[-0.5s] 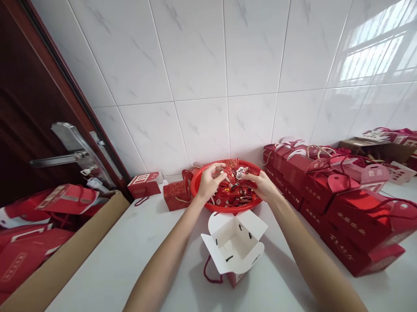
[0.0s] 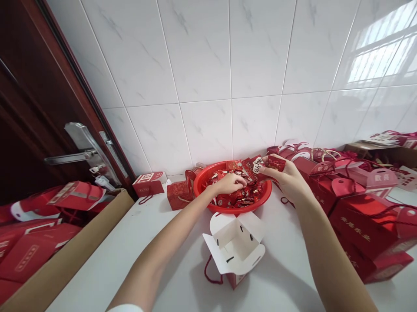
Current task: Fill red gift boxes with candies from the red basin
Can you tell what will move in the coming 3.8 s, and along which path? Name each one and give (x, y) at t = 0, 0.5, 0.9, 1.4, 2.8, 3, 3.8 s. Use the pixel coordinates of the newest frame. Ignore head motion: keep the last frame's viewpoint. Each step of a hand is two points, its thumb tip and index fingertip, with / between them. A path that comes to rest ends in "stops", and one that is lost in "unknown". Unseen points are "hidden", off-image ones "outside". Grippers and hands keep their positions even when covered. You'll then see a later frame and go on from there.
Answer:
red gift box with cord handle: (235, 250) (235, 250) (235, 250) (233, 256) (236, 261) (237, 259) (243, 263)
bunch of red wrapped candies: (264, 165) (284, 160) (275, 171) (239, 219) hidden hidden hidden
right hand: (256, 167)/(261, 163) (279, 163)/(279, 157) (268, 175)/(270, 171) (239, 221)/(241, 223) (235, 244)/(251, 253) (235, 247)/(245, 254) unknown

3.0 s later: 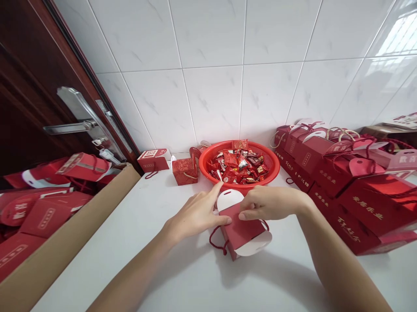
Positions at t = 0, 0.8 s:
left hand: (232, 219)/(228, 195) (254, 233)/(245, 218)

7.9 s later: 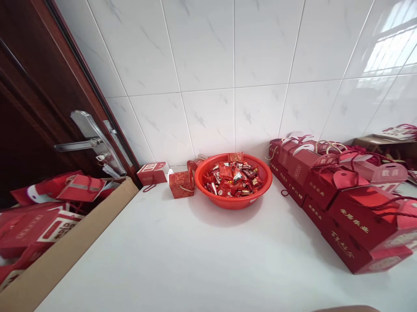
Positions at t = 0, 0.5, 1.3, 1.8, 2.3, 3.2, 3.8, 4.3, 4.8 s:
red gift box with white label: hidden hidden (194, 214) (200, 227) (205, 226) (226, 238) (229, 241) (232, 239) (231, 231)
red gift box with white label: hidden hidden (153, 209) (165, 215) (147, 226) (152, 213) stops

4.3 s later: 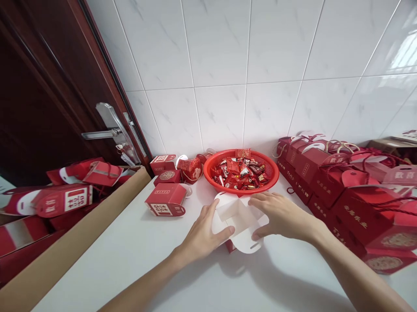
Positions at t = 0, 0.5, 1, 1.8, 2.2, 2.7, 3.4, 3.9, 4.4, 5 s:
bunch of red and yellow wrapped candies: hidden hidden hidden (248, 156) (249, 160) (244, 162) (247, 160) (249, 157) (268, 154) (268, 154)
left hand: (230, 225)/(217, 199) (228, 184)/(225, 182) (237, 192)/(234, 175) (234, 167)/(232, 169) (239, 170)/(240, 160) (238, 165)/(246, 158) (241, 160)/(232, 167) (247, 167)/(246, 168) unknown
right hand: (252, 236)/(249, 210) (256, 162)/(256, 166) (244, 172)/(242, 164) (255, 156)/(256, 154) (256, 155)/(256, 154) (249, 160)/(246, 157) (246, 163)/(248, 154) (247, 164)/(246, 152) (265, 153)/(265, 151) (265, 152)/(267, 151)

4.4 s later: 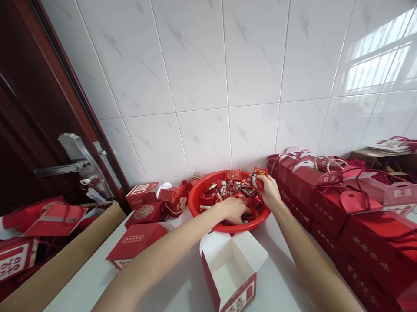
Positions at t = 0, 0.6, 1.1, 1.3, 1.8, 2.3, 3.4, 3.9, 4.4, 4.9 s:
bunch of red and yellow wrapped candies: (259, 177) (259, 178) (256, 178) (255, 178) (254, 179) (253, 179) (256, 179) (252, 181) (249, 181) (248, 181)
right hand: (256, 177)/(256, 174) (256, 175)/(258, 174) (250, 178)/(253, 175) (249, 178)/(253, 175) (249, 178)/(251, 175) (249, 179)/(251, 177) (251, 177)/(255, 175) (248, 178)/(250, 176) stops

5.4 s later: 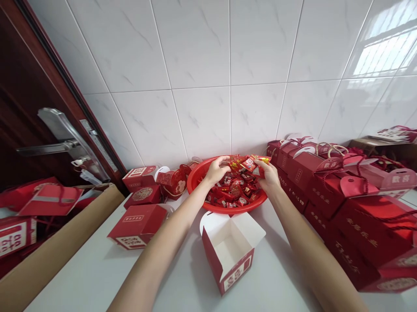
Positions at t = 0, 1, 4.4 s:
red gift box with white label: (230, 251) (230, 251) (230, 269)
left hand: (229, 170)/(232, 159) (230, 192)/(235, 180) (214, 263)/(210, 253)
right hand: (253, 160)/(256, 159) (251, 162)/(255, 160) (236, 280)/(243, 263)

